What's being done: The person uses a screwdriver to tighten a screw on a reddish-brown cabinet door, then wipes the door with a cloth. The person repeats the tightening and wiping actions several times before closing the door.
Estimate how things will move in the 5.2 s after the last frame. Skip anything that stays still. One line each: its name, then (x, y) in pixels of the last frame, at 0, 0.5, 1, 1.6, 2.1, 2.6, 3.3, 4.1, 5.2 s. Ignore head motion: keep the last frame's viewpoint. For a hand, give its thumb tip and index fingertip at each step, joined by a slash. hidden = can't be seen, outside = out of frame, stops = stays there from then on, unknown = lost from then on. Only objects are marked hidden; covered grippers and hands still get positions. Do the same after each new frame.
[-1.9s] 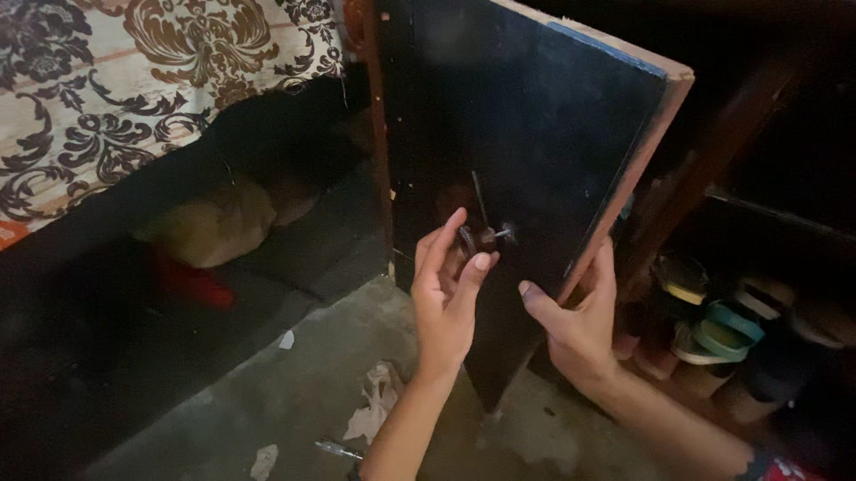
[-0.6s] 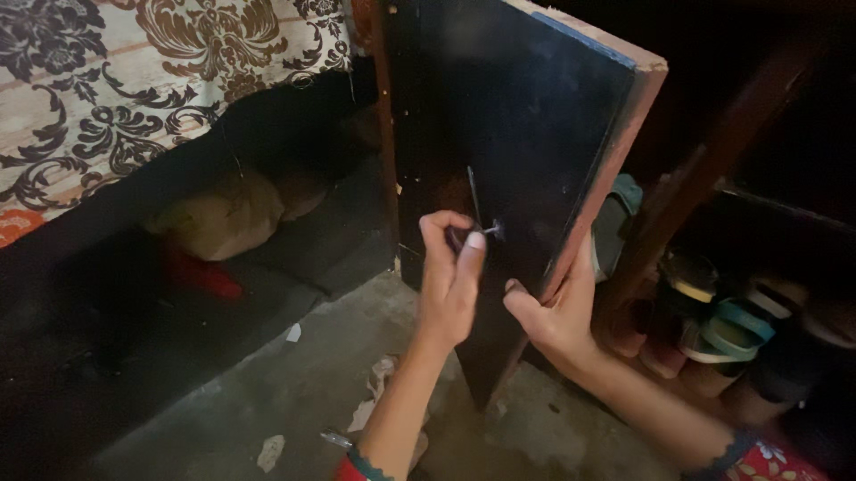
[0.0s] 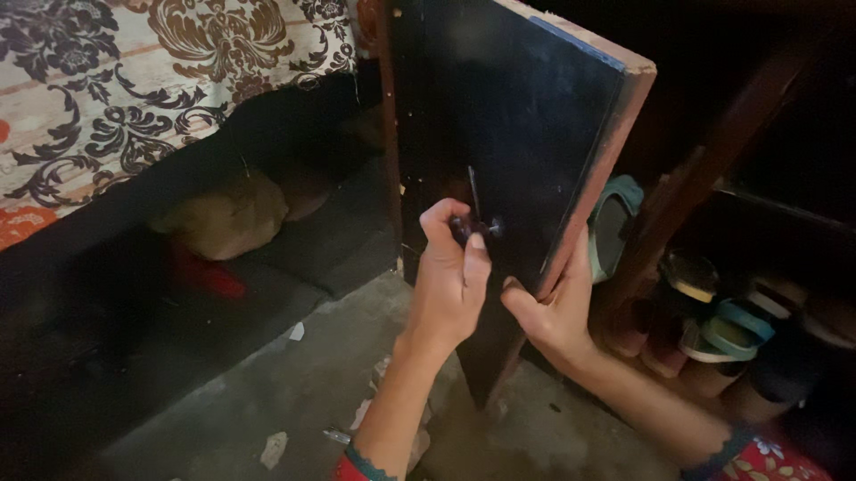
black and reddish-brown cabinet door: (506, 167) (500, 169) (495, 169) (494, 169) (491, 168) (490, 169) (492, 170) (490, 168) (484, 168)
dark door knob with metal backplate: (465, 231) (457, 236) (454, 233) (455, 235) (448, 243) (449, 237) (449, 236) (447, 232) (449, 227)
left hand: (475, 234)/(463, 210) (470, 214)/(443, 220) (450, 217)/(445, 216) (451, 201)/(449, 237) (453, 258)/(438, 229) (463, 258)/(447, 215) (470, 240)/(447, 223) (398, 183)/(448, 225) (397, 181)/(458, 223)
right hand: (511, 282)/(544, 207) (505, 282)/(540, 211) (495, 284)/(530, 216) (497, 286)/(530, 211) (493, 283)/(524, 216) (492, 287)/(525, 212) (492, 285)/(526, 215) (491, 284)/(521, 210) (510, 233)/(497, 221)

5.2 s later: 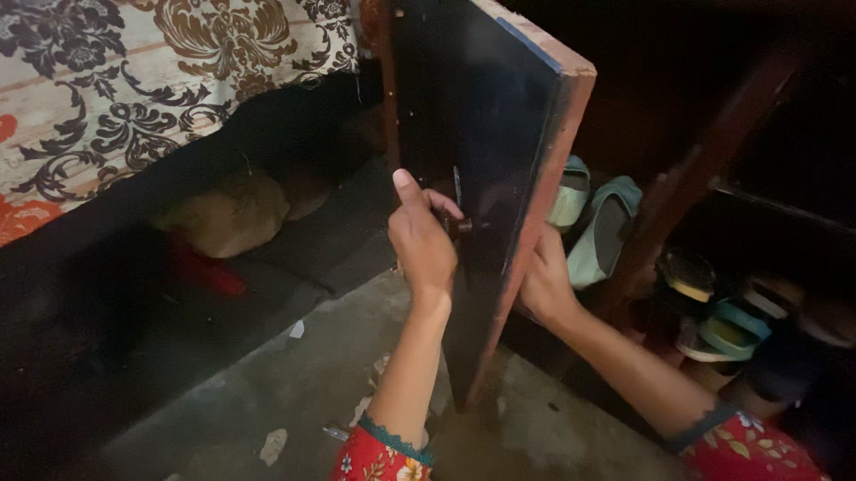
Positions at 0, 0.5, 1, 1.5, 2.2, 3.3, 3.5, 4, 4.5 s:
black and reddish-brown cabinet door: (484, 167) (481, 165) (487, 167) (477, 165) (347, 163) (333, 167) (331, 163) (306, 138) (292, 104)
clear-handled screwdriver: (337, 433) (337, 433) (337, 433) (337, 433) (337, 433) (337, 433) (336, 443) (304, 314) (272, 225)
small metal screw: hidden hidden hidden hidden (359, 205) (237, 134) stops
left hand: (399, 178)/(458, 221) (396, 180)/(454, 222) (391, 182)/(454, 212) (514, 280)/(427, 212) (347, 270)/(315, 198) (331, 259)/(292, 193) (325, 260)/(284, 197) (246, 224)/(202, 209) (279, 175)/(299, 174)
right hand: (509, 232)/(497, 220) (508, 246)/(506, 216) (518, 230)/(501, 227) (505, 232)/(486, 224) (361, 215)/(368, 201) (372, 446)/(355, 425) (374, 443)/(361, 424) (382, 325)/(385, 319) (286, 180)/(292, 183)

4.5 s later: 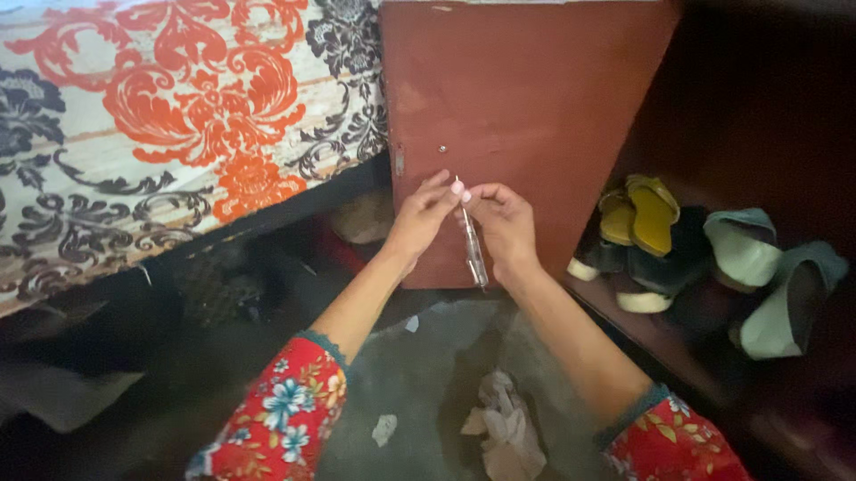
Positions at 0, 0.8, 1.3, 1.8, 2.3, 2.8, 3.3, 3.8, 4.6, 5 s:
clear-handled screwdriver: (471, 238) (465, 210) (461, 197) (468, 168) (456, 176) (453, 177) (462, 175) (460, 173) (460, 184) (457, 175)
left hand: (455, 187)/(466, 188) (450, 167)/(461, 164) (453, 169)/(461, 171) (456, 173)/(468, 170) (466, 174)/(477, 174) (461, 169)/(477, 172) (468, 165)/(480, 178) stops
right hand: (465, 194)/(467, 197) (465, 285)/(468, 265) (462, 233)/(479, 198) (486, 203)/(484, 174) (473, 210)/(475, 181) (462, 199)/(474, 189) (477, 185)/(497, 195) (471, 197)/(490, 196) (462, 200)/(483, 196) (471, 191)/(484, 192)

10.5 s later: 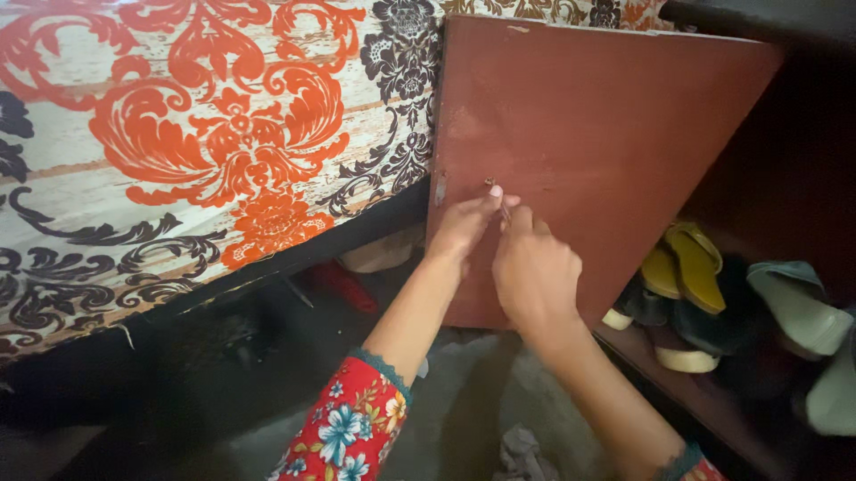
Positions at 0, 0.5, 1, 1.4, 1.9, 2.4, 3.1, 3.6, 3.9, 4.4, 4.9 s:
black and reddish-brown cabinet door: (578, 164) (578, 164) (578, 164) (578, 164) (578, 164) (626, 229) (794, 319) (820, 322) (826, 325) (820, 322) (814, 319)
dark door knob with metal backplate: hidden hidden hidden hidden hidden hidden (697, 337) (735, 361) (746, 366) (699, 354) (711, 348)
clear-handled screwdriver: (504, 212) (510, 209) (505, 208) (505, 212) (535, 224) (576, 332) (835, 433) outside outside outside outside
left hand: (500, 193)/(513, 204) (498, 196)/(511, 205) (503, 189)/(515, 198) (504, 192)/(516, 201) (474, 211)/(420, 186) (530, 320)/(502, 286) (723, 346)/(696, 339) (775, 380)/(732, 304) (787, 381)/(726, 307) (741, 382)/(704, 319) (747, 370)/(704, 309)
right hand: (509, 226)/(522, 228) (513, 215)/(527, 226) (509, 211)/(521, 225) (508, 218)/(522, 228) (538, 242)/(546, 231) (551, 318)/(573, 276) (713, 439)/(779, 375) (735, 456)/(808, 378) (737, 458)/(787, 378) (738, 460)/(792, 377) (733, 453)/(792, 374)

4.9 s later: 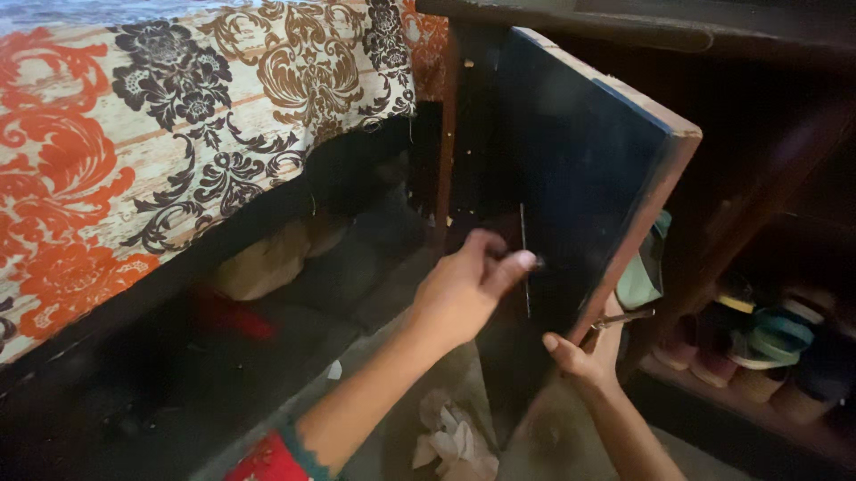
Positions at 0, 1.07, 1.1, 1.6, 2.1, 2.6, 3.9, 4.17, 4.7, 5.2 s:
black and reddish-brown cabinet door: (575, 222) (577, 219) (578, 219) (578, 220) (600, 228) (502, 222) (398, 175) stops
dark door knob with metal backplate: (511, 263) (512, 262) (510, 265) (510, 262) (527, 272) (448, 260) hidden hidden hidden hidden
clear-handled screwdriver: (625, 318) (627, 311) (627, 311) (625, 313) (657, 324) (514, 297) (384, 237) (383, 233) (392, 241) (387, 232)
left hand: (530, 271)/(504, 235) (538, 272)/(510, 239) (542, 274)/(515, 232) (540, 282)/(508, 226) (544, 280)/(529, 260) (493, 331)/(429, 241) (349, 229)/(339, 211) stops
right hand: (549, 337)/(579, 267) (554, 333)/(583, 269) (553, 332)/(585, 268) (549, 334)/(586, 263) (579, 345)/(602, 282) (518, 298)/(506, 273) (405, 268)/(398, 249) (402, 261)/(397, 244) (392, 250)/(403, 245) (407, 253)/(395, 222)

